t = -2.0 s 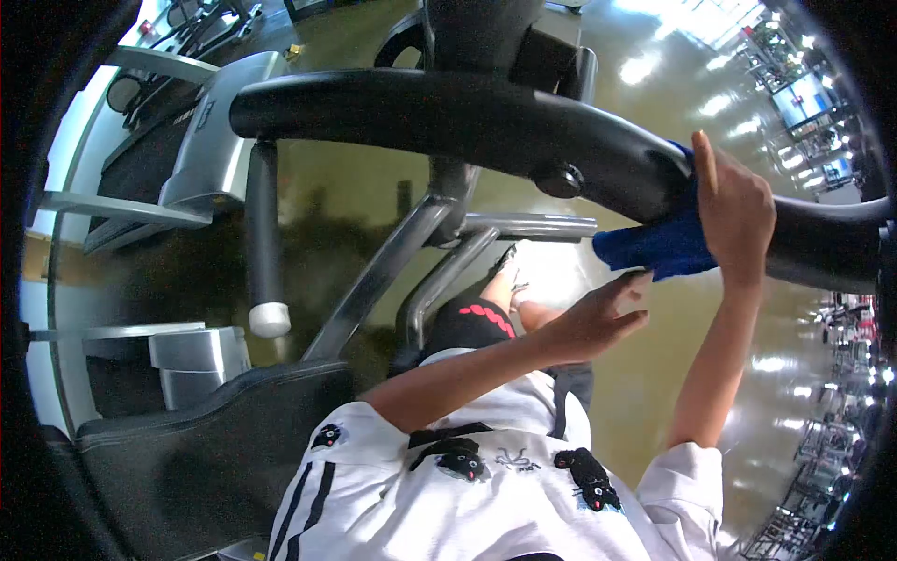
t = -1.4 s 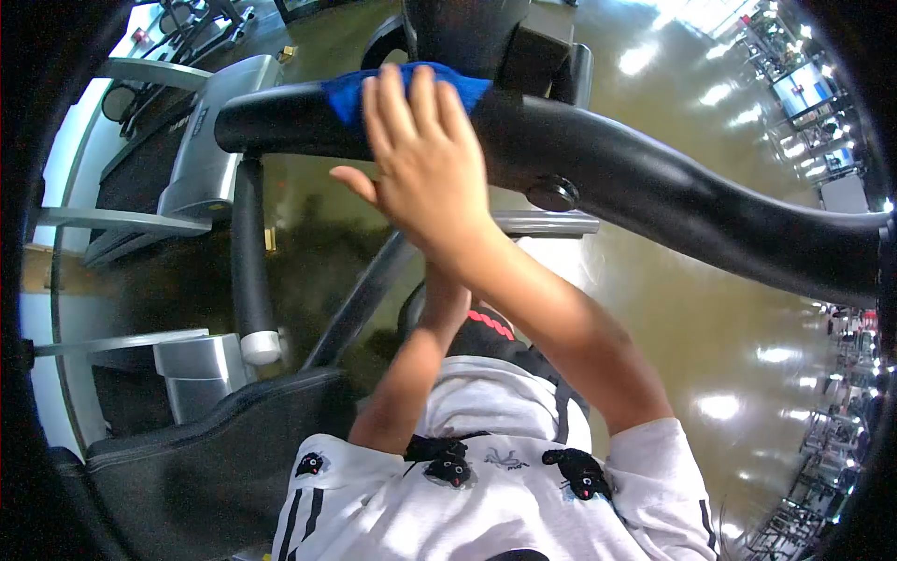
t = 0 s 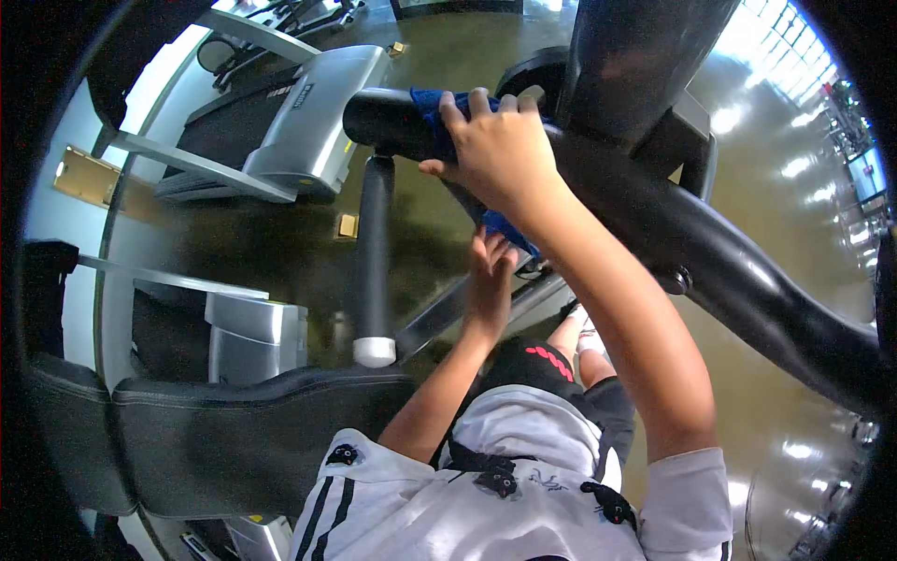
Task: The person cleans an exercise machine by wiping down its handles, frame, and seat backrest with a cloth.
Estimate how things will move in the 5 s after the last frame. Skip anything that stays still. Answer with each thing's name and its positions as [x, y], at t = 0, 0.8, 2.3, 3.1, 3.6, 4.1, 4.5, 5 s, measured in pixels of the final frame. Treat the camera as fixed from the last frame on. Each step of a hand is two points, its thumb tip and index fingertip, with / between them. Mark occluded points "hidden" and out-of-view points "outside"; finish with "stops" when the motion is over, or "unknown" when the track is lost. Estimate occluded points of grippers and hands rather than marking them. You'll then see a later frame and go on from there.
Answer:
blue cleaning cloth: [462, 140] [640, 236] [576, 226] [386, 137] [377, 152] [400, 192] [388, 221] [408, 256]
left hand: [506, 246]/[480, 225] [571, 313]/[577, 291] [601, 198]/[587, 136] [372, 91]/[381, 80] [342, 111]/[365, 115] [364, 185]/[377, 187] [336, 256]/[340, 276] [373, 215]/[388, 230]
right hand: [437, 160]/[458, 89] [675, 268]/[686, 183] [733, 161]/[703, 142] [711, 166]/[687, 162] [618, 190]/[620, 160] [577, 178]/[593, 140] stops

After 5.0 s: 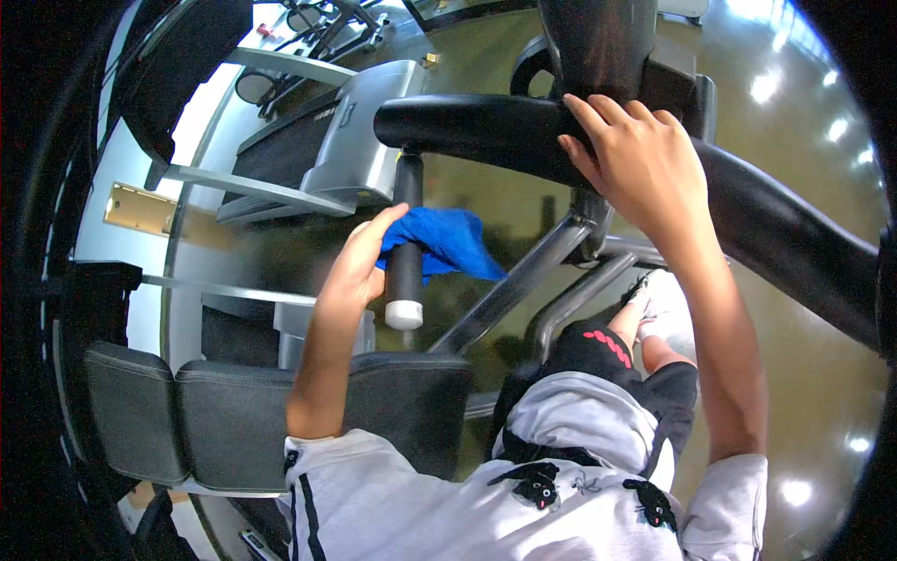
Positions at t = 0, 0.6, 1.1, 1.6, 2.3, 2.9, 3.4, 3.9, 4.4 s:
blue cleaning cloth: [440, 238] [421, 238] [399, 173] [408, 176] [413, 249] [417, 314] [470, 329] [462, 216] [390, 205]
left hand: [403, 204]/[420, 217] [377, 261]/[382, 243] [350, 184]/[346, 173] [381, 219]/[387, 204] [373, 284]/[374, 267] [377, 338]/[375, 329] [430, 339]/[420, 331] [399, 189]/[408, 196] [365, 200]/[369, 196]
right hand: [573, 138]/[580, 98] [484, 280]/[474, 236] [451, 175]/[439, 152] [450, 209]/[423, 168] [469, 305]/[441, 255] [491, 370]/[448, 322] [521, 350]/[506, 316] [469, 234]/[494, 203] [457, 208]/[452, 203]

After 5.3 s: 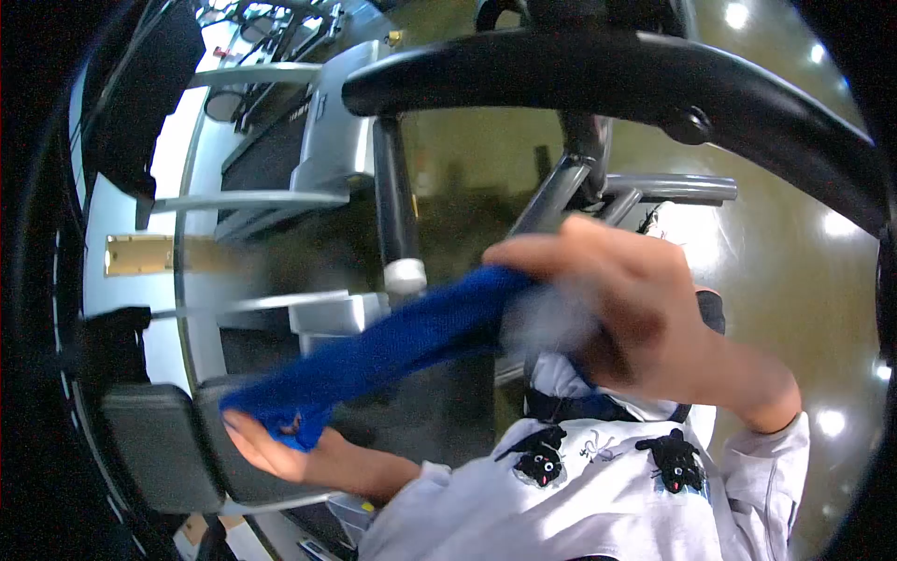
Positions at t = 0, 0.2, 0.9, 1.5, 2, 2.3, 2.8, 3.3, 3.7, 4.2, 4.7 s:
blue cleaning cloth: [385, 351] [402, 270] [562, 261] [729, 163] [581, 16] [613, 57] outside outside outside outside outside
left hand: [243, 394]/[251, 372] [265, 297]/[272, 293] [550, 304]/[533, 279] [614, 302]/[638, 260] [606, 294]/[616, 251] [601, 244]/[608, 205] [618, 9]/[610, 9] [620, 17]/[610, 18] [620, 11]/[610, 19] [621, 17]/[611, 17] [632, 33]/[616, 15]
right hand: [551, 302]/[503, 256] [563, 238]/[541, 206] [601, 255]/[598, 234] [770, 214]/[791, 160] [613, 78]/[592, 32] [664, 35]/[633, 3] outside outside unknown

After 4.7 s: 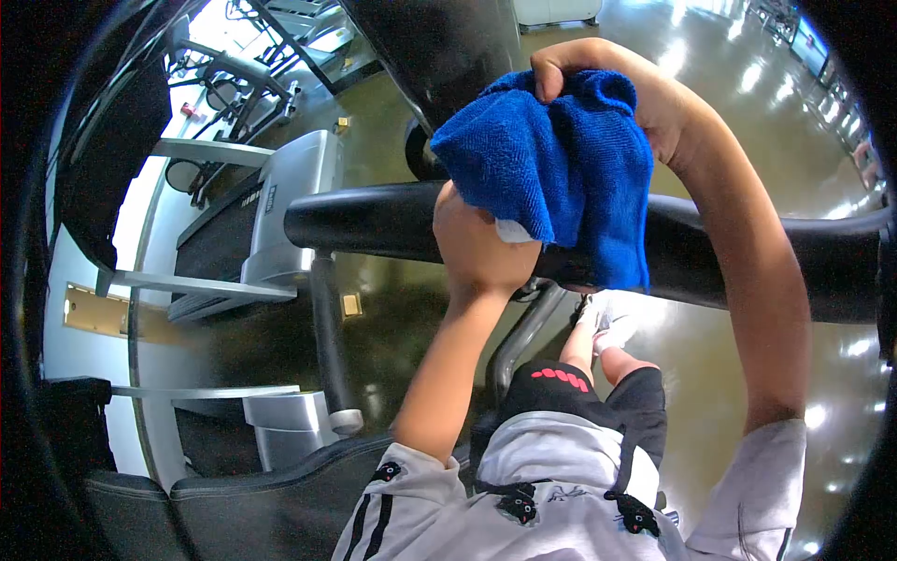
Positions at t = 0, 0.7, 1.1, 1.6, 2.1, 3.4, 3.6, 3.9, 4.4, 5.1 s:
blue cleaning cloth: [554, 165] [559, 124] [588, 134] [613, 142] [601, 171] [525, 386] [510, 400] [529, 382] [498, 322] [515, 303]
left hand: [538, 196]/[525, 177] [533, 176]/[523, 185] [531, 183]/[523, 184] [531, 179]/[523, 187] [527, 178]/[524, 186] [514, 394]/[516, 374] [497, 395]/[499, 387] [490, 390]/[487, 373] [455, 293]/[449, 287] [512, 295]/[494, 267]
right hand: [541, 96]/[555, 100] [562, 94]/[559, 76] [566, 57]/[565, 71] [596, 115]/[581, 112] [650, 192]/[606, 180] [544, 420]/[525, 402] [537, 409]/[521, 391] [559, 385]/[552, 363] [536, 362]/[531, 343] [546, 342]/[542, 332]

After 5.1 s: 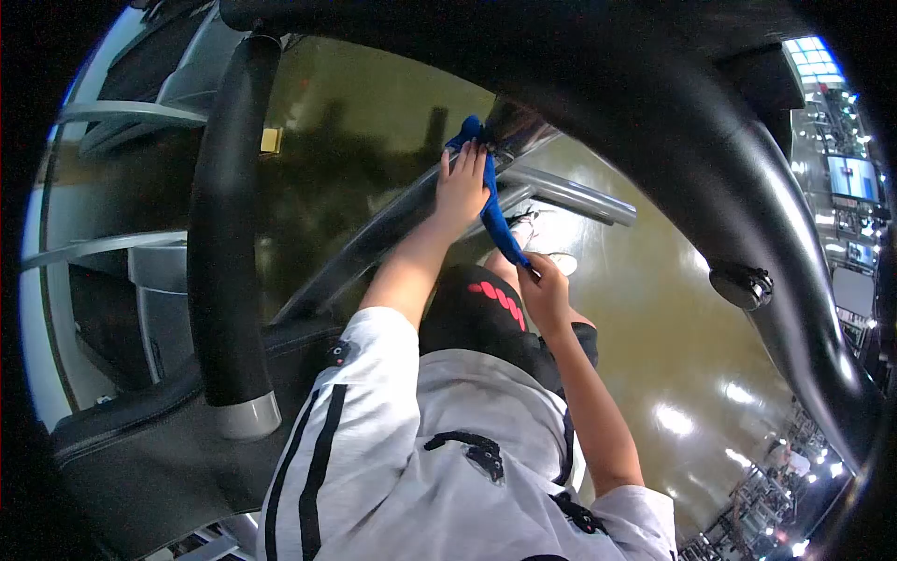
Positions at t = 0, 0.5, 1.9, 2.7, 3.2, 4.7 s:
blue cleaning cloth: [492, 199] [497, 186] [504, 192] [506, 182] [527, 224] [518, 177]
left hand: [484, 186]/[477, 145] [500, 195]/[482, 153] [485, 161]/[472, 146] [494, 148]/[480, 127] [513, 216]/[520, 176] [458, 154]/[459, 156]
right hand: [522, 265]/[520, 252] [518, 262]/[518, 249] [539, 251]/[540, 238] [530, 239]/[525, 228] [523, 262]/[522, 253] [597, 233]/[592, 217]

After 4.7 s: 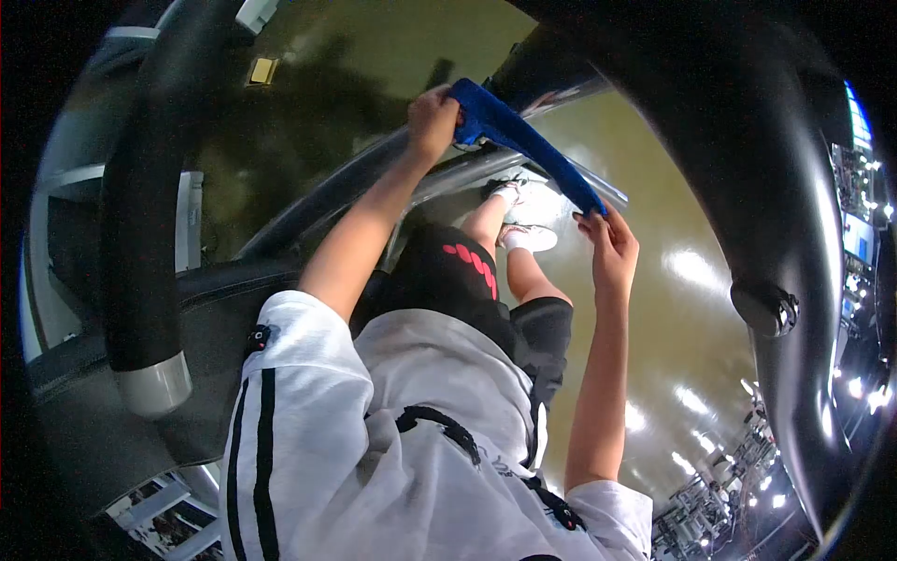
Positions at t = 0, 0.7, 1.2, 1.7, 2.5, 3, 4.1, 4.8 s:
blue cleaning cloth: [519, 136] [479, 147] [409, 178] [457, 160] [481, 130] [408, 144] [340, 279] [204, 402]
left hand: [458, 102]/[457, 104] [478, 128]/[465, 85] [395, 173]/[385, 127] [445, 146]/[423, 113] [462, 104]/[461, 86] [404, 174]/[390, 127] [314, 283]/[324, 264] [162, 374]/[145, 378]
right hand: [594, 213]/[592, 195] [499, 219]/[493, 205] [457, 236]/[446, 220] [485, 217]/[481, 204] [497, 199]/[492, 192] [476, 214]/[470, 209] [376, 297]/[357, 247] [233, 441]/[231, 429]

